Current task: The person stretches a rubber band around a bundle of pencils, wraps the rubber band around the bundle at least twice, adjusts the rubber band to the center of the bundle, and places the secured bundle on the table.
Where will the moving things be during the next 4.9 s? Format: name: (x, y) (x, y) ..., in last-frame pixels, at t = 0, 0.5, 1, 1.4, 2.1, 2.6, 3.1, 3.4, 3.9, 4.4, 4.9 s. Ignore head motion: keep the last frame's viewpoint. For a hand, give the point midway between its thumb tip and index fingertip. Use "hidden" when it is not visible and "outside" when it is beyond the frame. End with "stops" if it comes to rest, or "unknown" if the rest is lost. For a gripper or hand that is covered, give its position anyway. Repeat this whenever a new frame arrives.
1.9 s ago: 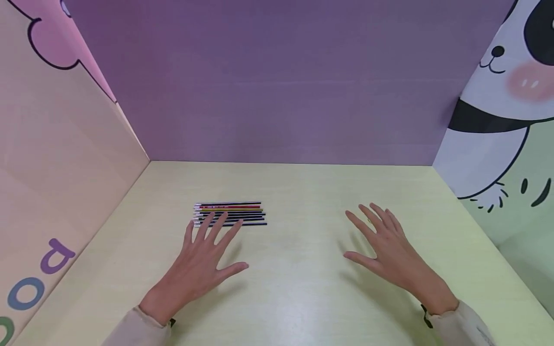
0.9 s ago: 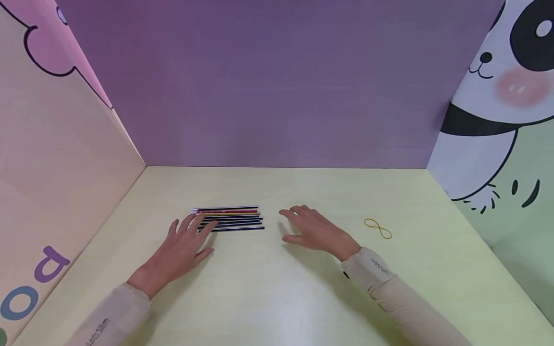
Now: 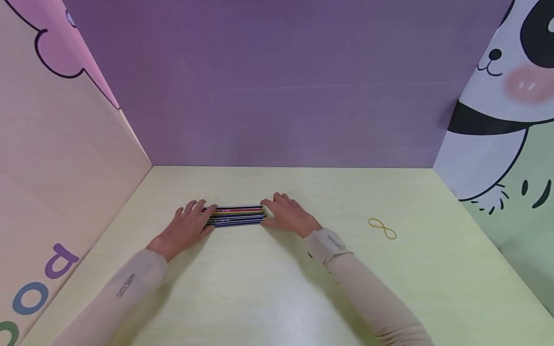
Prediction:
left hand: (209, 216) (207, 210) (179, 183) (178, 185) (187, 187) (185, 188) (188, 189) (190, 189) (190, 190) (202, 191) (215, 215)
right hand: (255, 213) (255, 208) (263, 183) (267, 181) (264, 182) (260, 183) (260, 182) (260, 183) (262, 184) (249, 189) (241, 214)

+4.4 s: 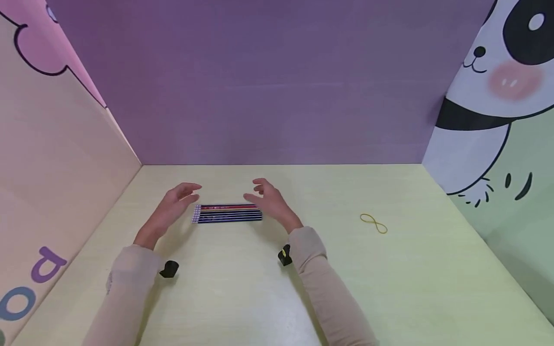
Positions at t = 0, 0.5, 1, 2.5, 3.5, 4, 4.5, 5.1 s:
bundle of pencils: (228, 213) (226, 213) (226, 212) (228, 215) (235, 217) (255, 226) (260, 244) (262, 252)
left hand: (194, 190) (208, 214) (207, 214) (206, 216) (214, 218) (249, 233) (274, 252) (279, 255)
right hand: (242, 188) (234, 213) (236, 213) (237, 217) (245, 218) (263, 218) (279, 201) (264, 218)

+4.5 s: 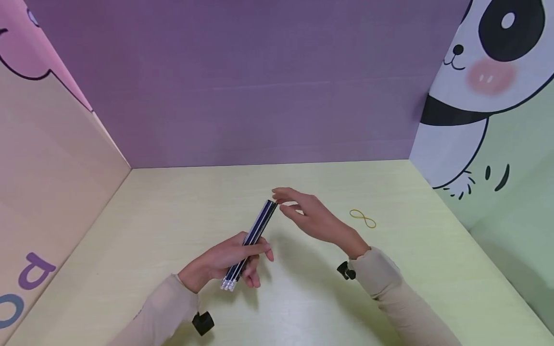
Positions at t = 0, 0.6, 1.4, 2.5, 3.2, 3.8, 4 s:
bundle of pencils: (250, 243) (253, 251) (246, 243) (242, 257) (230, 258) stops
left hand: (264, 251) (270, 253) (257, 245) (262, 250) (248, 240) stops
right hand: (268, 199) (254, 216) (250, 218) (299, 204) (361, 222) (364, 211) (366, 201)

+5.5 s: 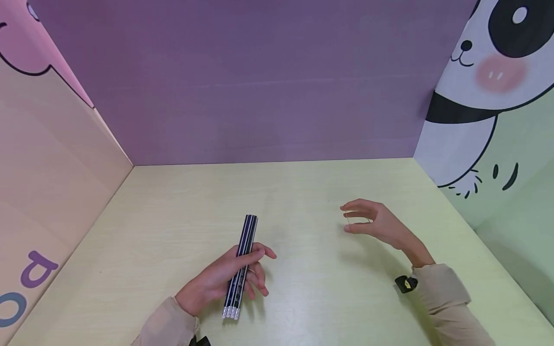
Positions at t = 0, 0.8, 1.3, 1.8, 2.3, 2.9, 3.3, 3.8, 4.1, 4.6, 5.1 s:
bundle of pencils: (241, 265) (264, 254) (262, 247) (253, 235) (249, 232) (256, 236) (260, 247) (260, 249) (257, 245) (251, 241) (247, 232)
yellow rubber band: (348, 218) (307, 222) (300, 227) (289, 214) (283, 211) (290, 223) (297, 238) (293, 237) (287, 235) (283, 228) (277, 219)
left hand: (262, 252) (282, 257) (279, 247) (268, 237) (267, 233) (262, 237) (259, 245) (259, 245) (255, 241) (249, 240) (248, 236)
right hand: (334, 217) (282, 224) (281, 227) (296, 224) (289, 229) (283, 240) (283, 243) (287, 239) (285, 237) (278, 232) (267, 246)

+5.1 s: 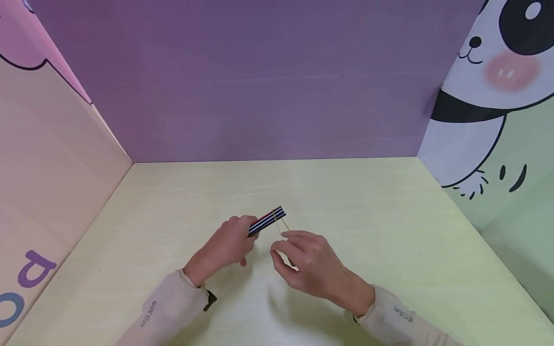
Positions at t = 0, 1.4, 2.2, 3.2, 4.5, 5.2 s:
bundle of pencils: (248, 233) (254, 232) (255, 245) (258, 255) (248, 244) (254, 247)
yellow rubber band: (280, 222) (289, 223) (293, 237) hidden (284, 232) (281, 241)
left hand: (249, 236) (259, 230) (256, 242) (254, 251) (249, 243) (254, 248)
right hand: (269, 248) (279, 230) (281, 243) (287, 244) (276, 227) (276, 237)

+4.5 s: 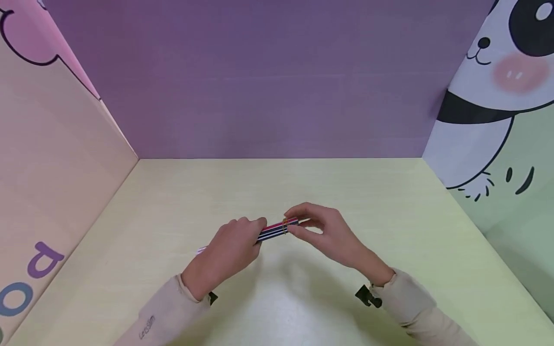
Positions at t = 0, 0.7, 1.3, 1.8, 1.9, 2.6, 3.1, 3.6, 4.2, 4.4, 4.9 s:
bundle of pencils: (251, 237) (257, 241) (274, 230) (289, 239) (292, 245) (290, 253) (293, 253) (294, 251) (293, 259) (289, 252) (293, 256)
yellow rubber band: (287, 227) (283, 236) (297, 223) (310, 237) (311, 242) (306, 251) (309, 251) (308, 251) (301, 251) (299, 251) (300, 256)
left hand: (252, 238) (256, 242) (261, 242) (256, 220) (259, 221) (257, 224) (260, 228) stops
right hand: (279, 222) (279, 232) (288, 224) (300, 235) (298, 240) (294, 248) (297, 252) (300, 253) (288, 256) (292, 251) (293, 254)

